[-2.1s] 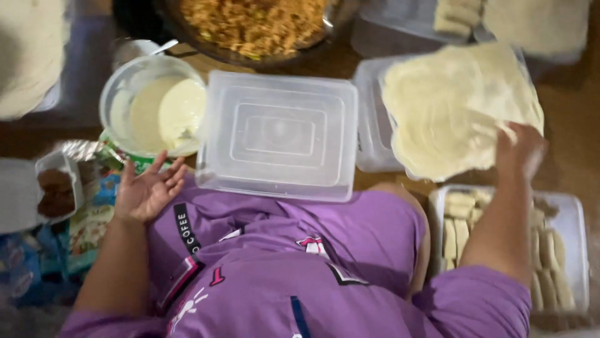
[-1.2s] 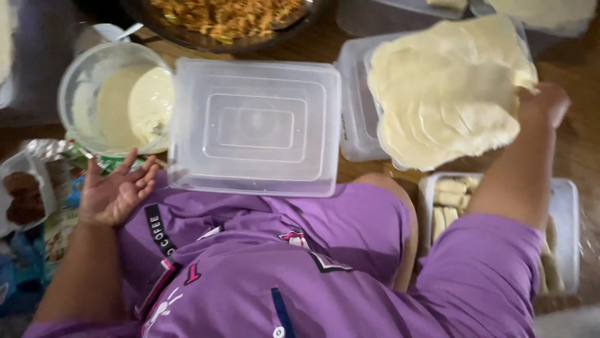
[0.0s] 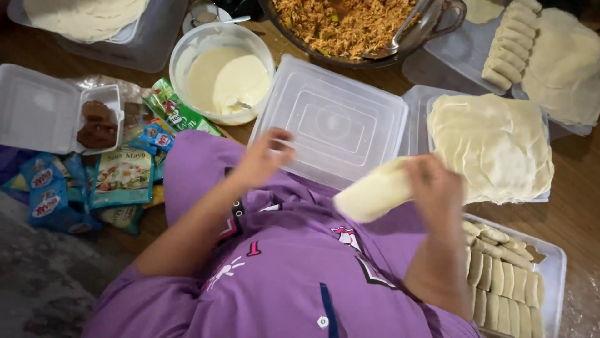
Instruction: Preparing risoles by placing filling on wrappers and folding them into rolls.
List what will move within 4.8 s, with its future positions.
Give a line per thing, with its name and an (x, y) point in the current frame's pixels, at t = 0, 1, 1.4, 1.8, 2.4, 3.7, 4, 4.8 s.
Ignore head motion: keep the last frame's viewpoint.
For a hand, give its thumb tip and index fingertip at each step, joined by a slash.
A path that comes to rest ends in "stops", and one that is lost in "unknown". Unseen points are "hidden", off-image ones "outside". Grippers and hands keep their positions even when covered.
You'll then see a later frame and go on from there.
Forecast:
thin round risoles wrapper: (377, 192) (340, 192) (343, 208) (337, 200) (333, 191) (334, 147) stops
left hand: (288, 157)/(285, 132) (316, 198)/(322, 181) (331, 204)/(331, 192) (327, 185)/(328, 194) (320, 164)/(327, 160) (262, 72)/(253, 61) (250, 69)/(241, 55) (250, 65)/(245, 53)
right hand: (409, 163)/(412, 164) (350, 189)/(348, 194) (350, 197)/(347, 198) (365, 197)/(359, 197) (365, 178)/(359, 180) (339, 75)/(338, 69) (292, 18)/(291, 12) (300, 14)/(299, 6)

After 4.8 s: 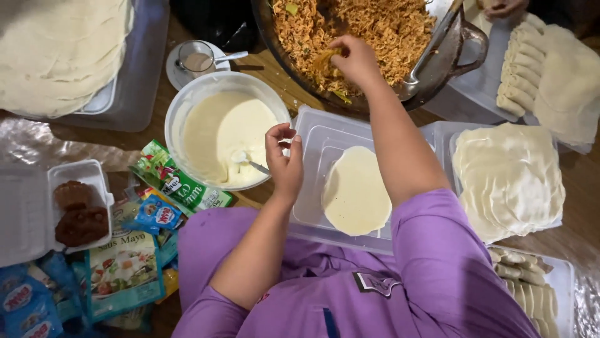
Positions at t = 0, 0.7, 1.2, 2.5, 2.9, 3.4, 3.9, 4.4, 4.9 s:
portion of orange shredded filling: (324, 62) (299, 45) (282, 34) (372, 200) (377, 204) (382, 202) (377, 197) (378, 201) (380, 204)
left hand: (297, 140)/(289, 125) (297, 133)/(289, 119) (295, 129)/(289, 117) (367, 205)/(365, 192) (369, 206)/(367, 197) (377, 205)/(374, 198) (372, 202)/(370, 193) (373, 199)/(372, 196) (378, 193)/(373, 192)
right hand: (334, 60)/(330, 49) (330, 12)/outside (289, 42)/(284, 30) (379, 201)/(380, 194) (380, 206)/(383, 200) (384, 202)/(389, 202) (380, 207)/(383, 202) (379, 211)/(379, 200) (382, 201)/(387, 197)

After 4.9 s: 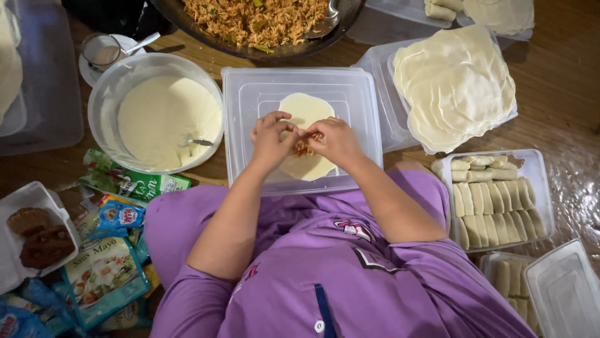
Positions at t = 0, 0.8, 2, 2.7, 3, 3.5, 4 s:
left hand: (299, 134)/(296, 135) (301, 135)/(298, 135) (279, 122)/(276, 124) (290, 146)/(286, 142) (294, 158)/(287, 146) (291, 160)/(287, 143) (293, 159)/(287, 141)
right hand: (306, 141)/(310, 136) (305, 142)/(308, 136) (310, 147)/(309, 140) (308, 69)/(312, 64) (303, 161)/(299, 136) (317, 153)/(313, 142) (321, 140)/(318, 132)

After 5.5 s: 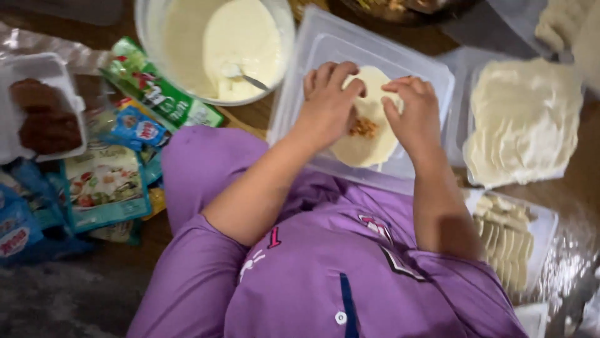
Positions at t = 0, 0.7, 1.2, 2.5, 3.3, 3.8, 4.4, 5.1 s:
metal spoon: (247, 78) (239, 59) (248, 85) (419, 131) (390, 140) (405, 133) (281, 57) (256, 65)
left hand: (349, 105)/(357, 93) (88, 14)/outside (90, 6)/outside (135, 16)/(132, 9) (137, 18)/(125, 5) (131, 16)/outside (143, 7)/outside (286, 72)/(274, 46)
right hand: (384, 103)/(382, 91) (252, 55)/(255, 60) (254, 74)/(256, 81) (434, 151)/(434, 144) (405, 162)/(404, 158) (419, 161)/(420, 155) (306, 73)/(302, 63) (379, 129)/(380, 117)

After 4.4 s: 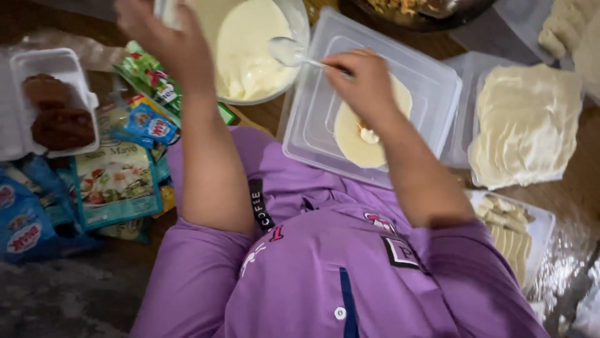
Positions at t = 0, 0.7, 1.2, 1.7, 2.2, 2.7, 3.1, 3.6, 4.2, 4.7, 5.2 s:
thin round risoles wrapper: (367, 127) (367, 127) (366, 124) (372, 109) (373, 101) (371, 110) (378, 113) (387, 116) (379, 115) (377, 109) (386, 91)
metal spoon: (302, 58) (285, 69) (275, 75) stops
left hand: (177, 7)/outside (309, 73)/(300, 47) (345, 159)/(343, 150) (351, 119)/(349, 115) (354, 117)/(352, 113) (333, 134)/(331, 130) (362, 139)/(365, 133) (377, 160)/(386, 134) (368, 150)/(369, 125) (366, 134)/(366, 119) (376, 99)/(376, 86)
right hand: (331, 74)/(327, 64) (398, 130)/(399, 118) (373, 164)/(377, 160) (366, 140)/(370, 127) (356, 138)/(361, 119) (355, 143)/(351, 130) (380, 152)/(384, 127) (402, 147)/(405, 146) (380, 149)/(383, 138) (379, 139)/(383, 126) (399, 109)/(398, 99)

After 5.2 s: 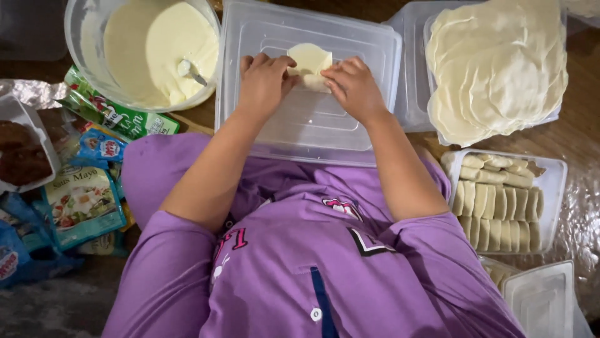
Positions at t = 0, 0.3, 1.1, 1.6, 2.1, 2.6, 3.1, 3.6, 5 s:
thin round risoles wrapper: (309, 69) (313, 67) (321, 59) (345, 117) (402, 148) (531, 243) (509, 189) hidden hidden
thin round risoles wrapper: hidden hidden hidden hidden hidden hidden hidden (488, 89) (520, 94)
left hand: (298, 80)/(293, 67) (304, 78)/(304, 65) (299, 73)/(308, 46) (294, 86)/(352, 97) (388, 170)/(412, 148) (207, 161)/(214, 153) (193, 134)/(188, 124) (159, 136)/(151, 135) (165, 144)/(159, 141)
right hand: (327, 84)/(322, 74) (322, 93)/(315, 71) (335, 62)/(334, 42) (337, 178)/(351, 99) (411, 178)/(415, 139) (530, 243)/(539, 235) (511, 206)/(523, 204) (539, 124)/(549, 122) (511, 133)/(527, 109)

